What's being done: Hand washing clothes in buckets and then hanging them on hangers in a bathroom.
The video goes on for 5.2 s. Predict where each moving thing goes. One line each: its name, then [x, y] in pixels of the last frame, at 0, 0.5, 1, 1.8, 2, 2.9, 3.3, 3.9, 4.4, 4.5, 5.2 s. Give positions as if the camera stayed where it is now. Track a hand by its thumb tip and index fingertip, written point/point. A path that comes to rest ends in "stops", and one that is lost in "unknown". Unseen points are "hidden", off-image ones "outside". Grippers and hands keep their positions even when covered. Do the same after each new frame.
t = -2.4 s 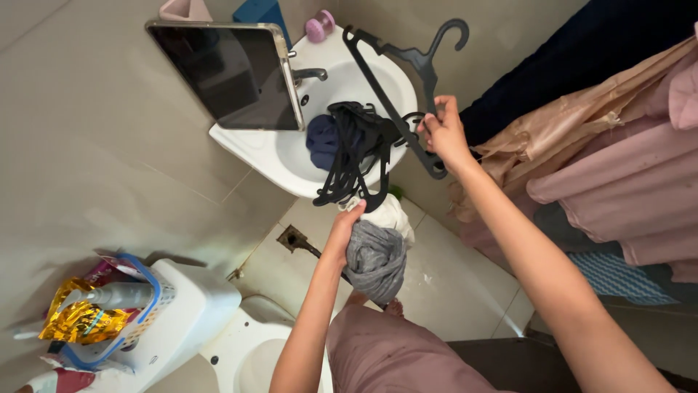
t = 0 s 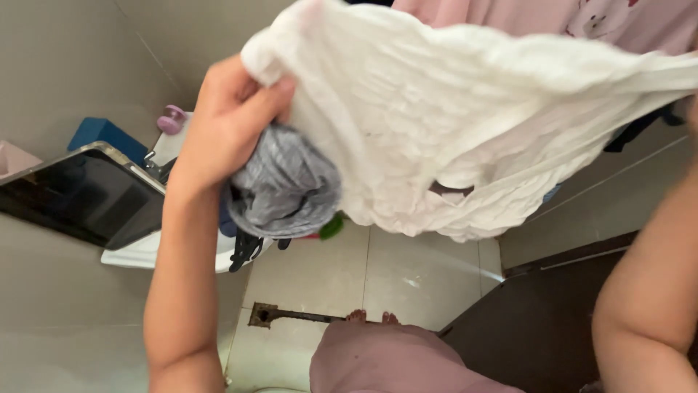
white ruffled garment: [458, 120] [342, 208] [407, 101] [477, 129] [488, 136] [442, 123] [430, 175] [425, 168] [419, 153] [415, 149] [435, 155]
gray t-shirt: [284, 183] [408, 120] [279, 94] [304, 135] [316, 187] [370, 195] [379, 210] [374, 218] [368, 214] [368, 212] [406, 236]
black plastic hanger: hidden hidden [518, 50] [665, 132] [643, 163] [616, 48] [415, 106] [411, 127] [409, 151] [405, 147] [411, 142]
left hand: [289, 84]/[297, 79] outside/[430, 24] outside/[284, 8] [374, 70]/[353, 82] [385, 165]/[384, 145] [363, 89]/[392, 104] [405, 122]/[429, 118] [400, 136]/[421, 132] [384, 129]/[406, 138] [385, 127]/[406, 137] [433, 170]/[421, 179]

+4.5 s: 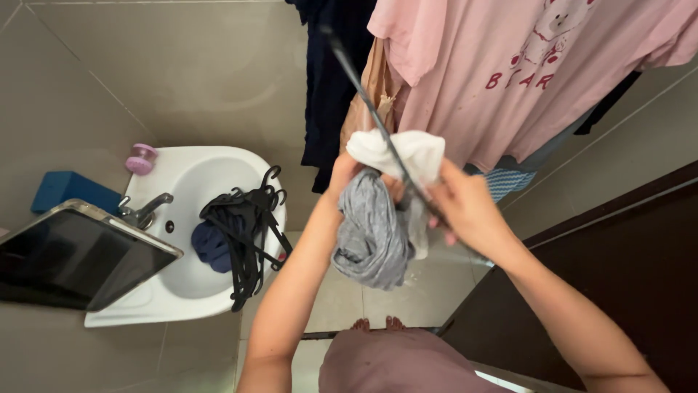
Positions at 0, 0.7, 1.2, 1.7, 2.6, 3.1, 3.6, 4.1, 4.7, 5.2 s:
white ruffled garment: [409, 164] [430, 169] [412, 166] [433, 191] [411, 225] [390, 235] [385, 235] [381, 196] [377, 210] [376, 230]
gray t-shirt: [371, 235] [416, 255] [363, 285] [339, 279] [315, 289] [313, 291] [317, 293] [305, 243] [303, 235] [293, 264]
black plastic hanger: [398, 164] [405, 158] [372, 203] [357, 202] [366, 209] [361, 214] [360, 222] [344, 180] [339, 162] [334, 180]
left hand: [376, 146]/[397, 153] [433, 184]/[421, 194] [377, 219]/[367, 232] [357, 214]/[348, 222] [360, 232]/[352, 236] [356, 232]/[351, 234] [360, 233]/[348, 236] [347, 184]/[341, 193] [342, 164]/[336, 172] [340, 195]/[333, 201]
right hand: [427, 192]/[421, 160] [446, 172]/[434, 166] [459, 114]/[433, 110] [497, 151]/[467, 144] [410, 164]/[413, 169] [409, 210]/[394, 197] [435, 146]/[429, 155] [404, 200]/[404, 182] [438, 278]/[408, 274] [392, 194]/[379, 170]

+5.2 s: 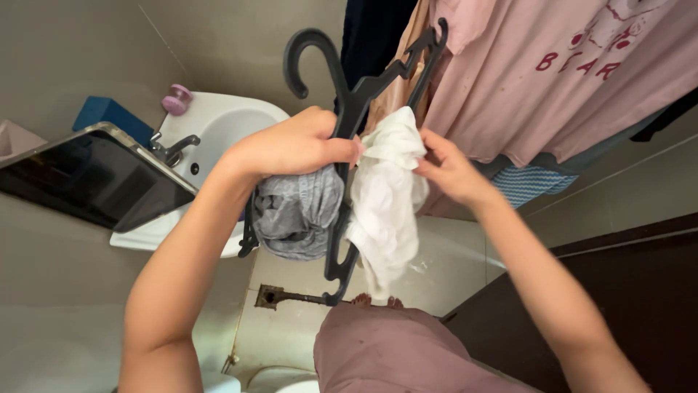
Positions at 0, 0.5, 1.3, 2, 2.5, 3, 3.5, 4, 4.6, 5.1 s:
white ruffled garment: [387, 196] [391, 188] [388, 198] [383, 182] [390, 178] [377, 165] [371, 142] [381, 179] [383, 218] [508, 196]
gray t-shirt: [297, 213] [287, 225] [311, 241] [316, 246] [301, 244] [314, 236] [310, 202] [298, 229] [313, 230] [313, 189]
black plastic hanger: [351, 136] [340, 152] [364, 170] [371, 176] [354, 169] [357, 162] [350, 138] [360, 170] [381, 179] [624, 56]
left hand: [354, 152]/[348, 159] [341, 169]/[336, 174] [364, 186]/[354, 188] [369, 191]/[360, 193] [354, 186]/[336, 193] [360, 174]/[346, 181] [352, 144]/[341, 148] [359, 180]/[339, 181] [380, 192]/[361, 187] [380, 128]/[337, 140]
right hand: [411, 164]/[402, 138] [423, 174]/[411, 138] [426, 155]/[425, 148] [425, 142]/[433, 109] [439, 126]/[438, 124] [469, 121]/[473, 121] [368, 235]/[367, 226] [420, 130]/[433, 128] [426, 148]/[430, 112] [670, 41]/outside

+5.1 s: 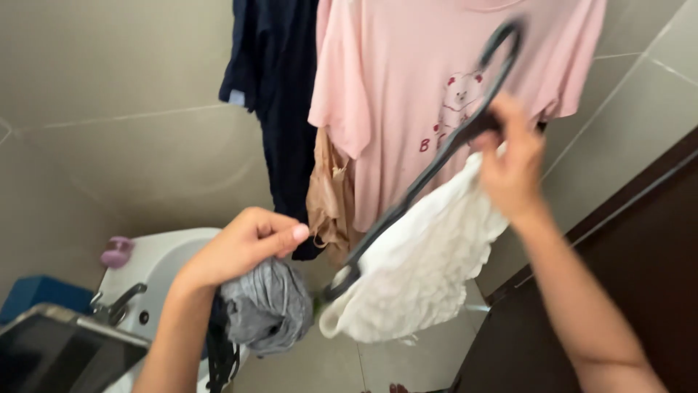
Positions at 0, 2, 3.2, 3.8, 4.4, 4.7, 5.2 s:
white ruffled garment: [420, 262] [453, 62] [428, 165] stops
gray t-shirt: [265, 306] [308, 282] [287, 269] [386, 221] [337, 270] [331, 283] [321, 333]
left hand: [309, 235]/[277, 254] [302, 212]/[293, 240] [238, 194]/[228, 226] [329, 261]/[297, 222] [307, 248]/[303, 249] [291, 238]/[293, 238] [259, 328]/[269, 318]
right hand: [479, 129]/[484, 104] [530, 27]/outside [371, 219]/[358, 203] [388, 155]/[392, 148] [375, 177]/[373, 169] [346, 206]/[342, 202] [360, 274]/[345, 270]

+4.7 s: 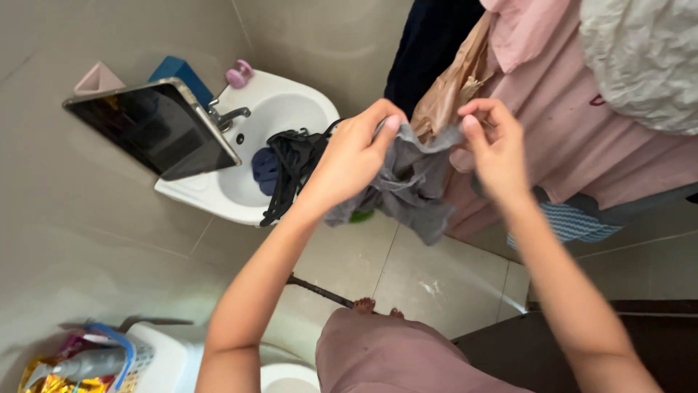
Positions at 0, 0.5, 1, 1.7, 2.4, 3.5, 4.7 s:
gray t-shirt: [406, 183] [372, 222] [366, 236] [323, 254] [310, 228] [339, 226] [358, 220]
black plastic hanger: hidden hidden hidden [322, 169] [451, 94] [319, 124] [451, 206]
left hand: [395, 114]/[396, 118] [324, 186]/[336, 184] [303, 272]/[307, 273] [307, 294]/[293, 294] [236, 236]/[225, 229] [288, 152]/[287, 184] [281, 205]/[256, 196]
right hand: [463, 118]/[461, 112] [436, 193]/[424, 182] [423, 200]/[410, 193] [321, 190]/[324, 196] [391, 153]/[389, 154] [403, 212]/[384, 184] [461, 230]/[474, 218]

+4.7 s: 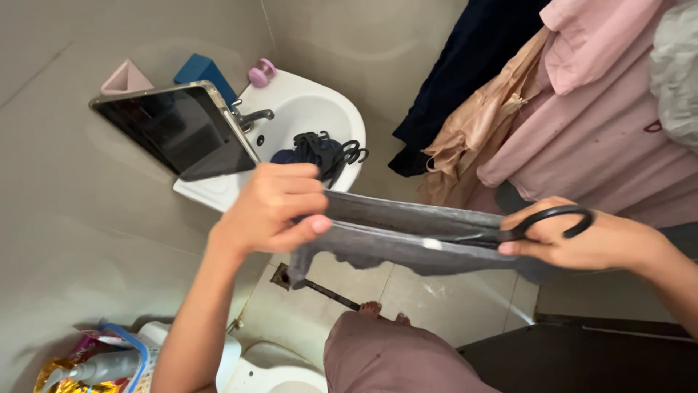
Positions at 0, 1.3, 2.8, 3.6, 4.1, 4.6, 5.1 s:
gray t-shirt: [404, 240] [444, 226] [508, 202] [554, 206] [561, 180] [680, 170] outside
black plastic hanger: [507, 233] [424, 184] [666, 126] [650, 117] outside outside outside
left hand: [334, 226]/[305, 214] [406, 184]/[393, 184] [330, 141]/[337, 134] [603, 109]/[612, 92] [638, 92]/[647, 84] outside outside
right hand: [506, 253]/[517, 240] [614, 191]/[608, 189] outside outside outside outside outside

